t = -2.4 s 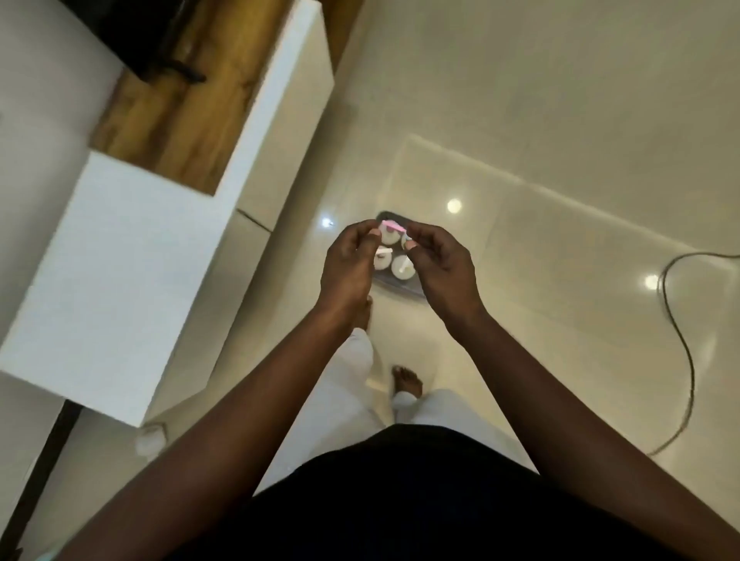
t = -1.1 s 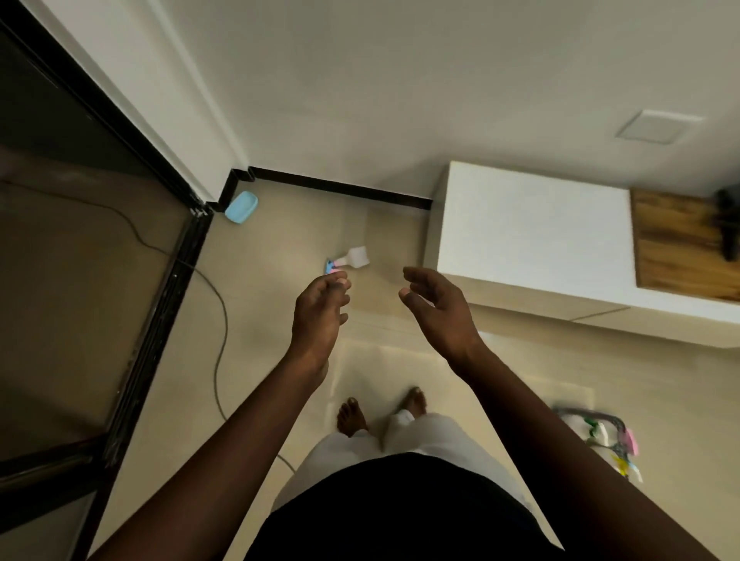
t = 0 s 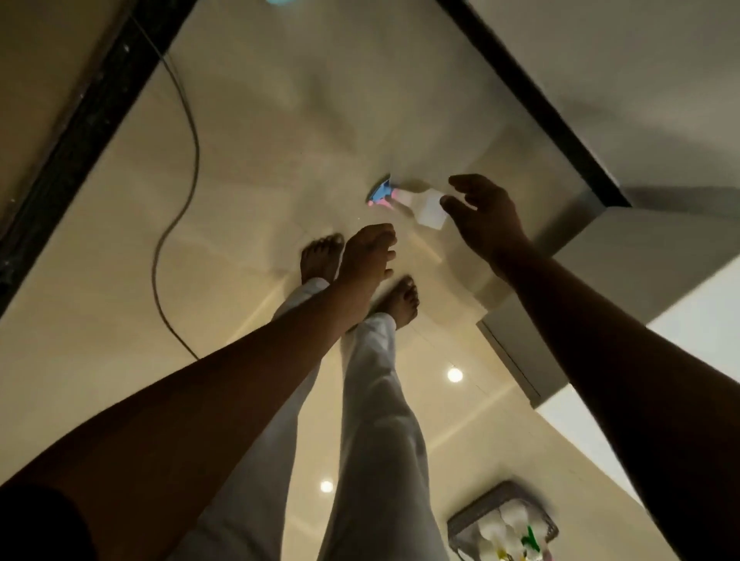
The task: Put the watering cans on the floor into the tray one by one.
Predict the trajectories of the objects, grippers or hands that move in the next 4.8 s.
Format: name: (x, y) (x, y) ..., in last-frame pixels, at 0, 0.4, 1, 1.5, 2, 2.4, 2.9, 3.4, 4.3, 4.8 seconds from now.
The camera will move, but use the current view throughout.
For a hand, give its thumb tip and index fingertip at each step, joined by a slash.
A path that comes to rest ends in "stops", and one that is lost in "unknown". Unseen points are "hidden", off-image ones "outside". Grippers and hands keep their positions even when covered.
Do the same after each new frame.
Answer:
white spray bottle with blue head and pink trigger: (414, 202) (414, 202) (413, 209) (477, 169) hidden hidden outside outside outside outside
left hand: (388, 240)/(392, 233) (406, 220)/(405, 227) (421, 210)/(417, 215) (490, 192)/(468, 161) unknown
right hand: (443, 197)/(449, 179) (421, 198)/(428, 185) (422, 200)/(429, 191) (507, 193)/(521, 164) unknown

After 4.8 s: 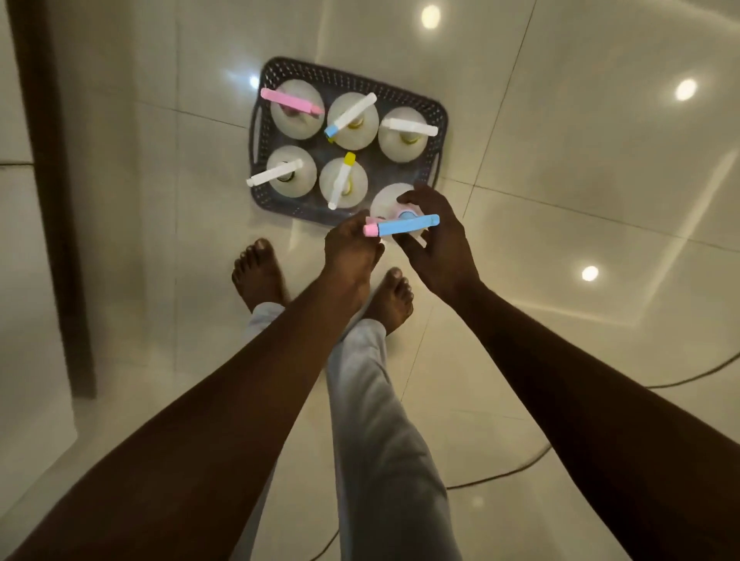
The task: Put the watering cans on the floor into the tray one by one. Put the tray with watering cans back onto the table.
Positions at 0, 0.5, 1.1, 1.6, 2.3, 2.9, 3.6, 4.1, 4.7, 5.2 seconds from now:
white spray bottle with blue head and pink trigger: (398, 212) (392, 198) (393, 198) (393, 198) (385, 214) outside hidden outside outside outside
gray perforated plastic tray: (346, 146) (346, 146) (346, 146) (346, 146) (327, 165) outside outside outside outside outside
left hand: (376, 222)/(381, 223) (378, 212)/(387, 212) (316, 246)/(319, 236) (243, 135)/(252, 133) (199, 167)/(209, 153) outside outside outside outside outside
right hand: (397, 234)/(406, 204) (388, 218)/(397, 190) (436, 220)/(440, 188) (435, 184)/(429, 178) (430, 190)/(429, 180) outside unknown

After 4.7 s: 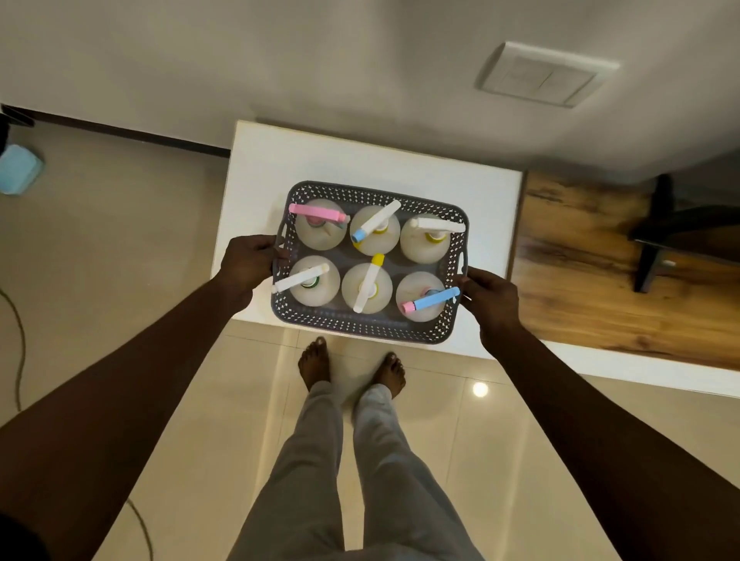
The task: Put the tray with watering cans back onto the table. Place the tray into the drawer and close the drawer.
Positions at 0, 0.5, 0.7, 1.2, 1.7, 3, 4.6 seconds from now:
white cabinet drawer: (408, 424) (408, 424) (408, 424) (408, 424) (408, 424) (340, 368) (334, 409)
left hand: (278, 260)/(287, 248) (282, 254)/(290, 245) (258, 262)/(263, 255) (196, 335)/(194, 322) (217, 324)/(215, 325) (201, 405)/(204, 405) (272, 265)/(282, 270)
right hand: (462, 283)/(460, 276) (459, 281)/(458, 274) (461, 292)/(466, 283) (444, 392)/(447, 380) (446, 392)/(461, 382) (453, 441)/(466, 430) (456, 299)/(447, 296)

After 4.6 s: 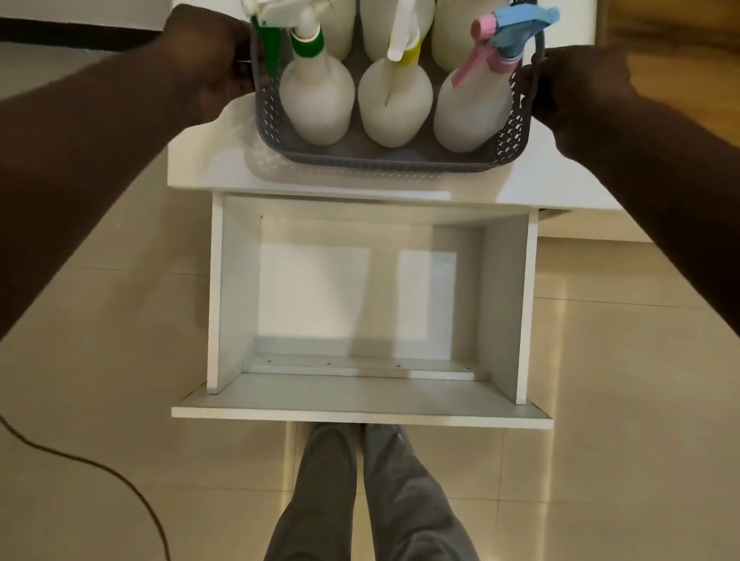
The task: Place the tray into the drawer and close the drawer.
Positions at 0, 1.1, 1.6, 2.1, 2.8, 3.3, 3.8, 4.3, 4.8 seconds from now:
white spray bottle with blue head and pink trigger: (478, 93) (434, 339) (419, 321) (414, 316) (411, 320) (411, 320) (413, 292) (416, 223) hidden
gray perforated plastic tray: (393, 72) (357, 301) (363, 292) (366, 289) (364, 292) (364, 292) (366, 263) (367, 225) hidden
white cabinet drawer: (368, 312) (368, 312) (368, 312) (368, 312) (368, 312) (365, 310) (364, 286) (364, 249) (365, 212)
left hand: (248, 48)/(264, 49) (213, 298)/(226, 287) (272, 294)/(279, 287) (290, 292)/(290, 286) (243, 317)/(251, 303) (179, 412)/(177, 403) (183, 369)/(178, 368) (183, 274)/(179, 280) (178, 181)/(196, 192)
right hand: (541, 82)/(528, 75) (492, 314)/(489, 299) (458, 304)/(453, 296) (446, 304)/(446, 298) (466, 329)/(467, 309) (528, 417)/(532, 418) (533, 383)/(541, 381) (546, 287)/(548, 284) (547, 208)/(548, 212)

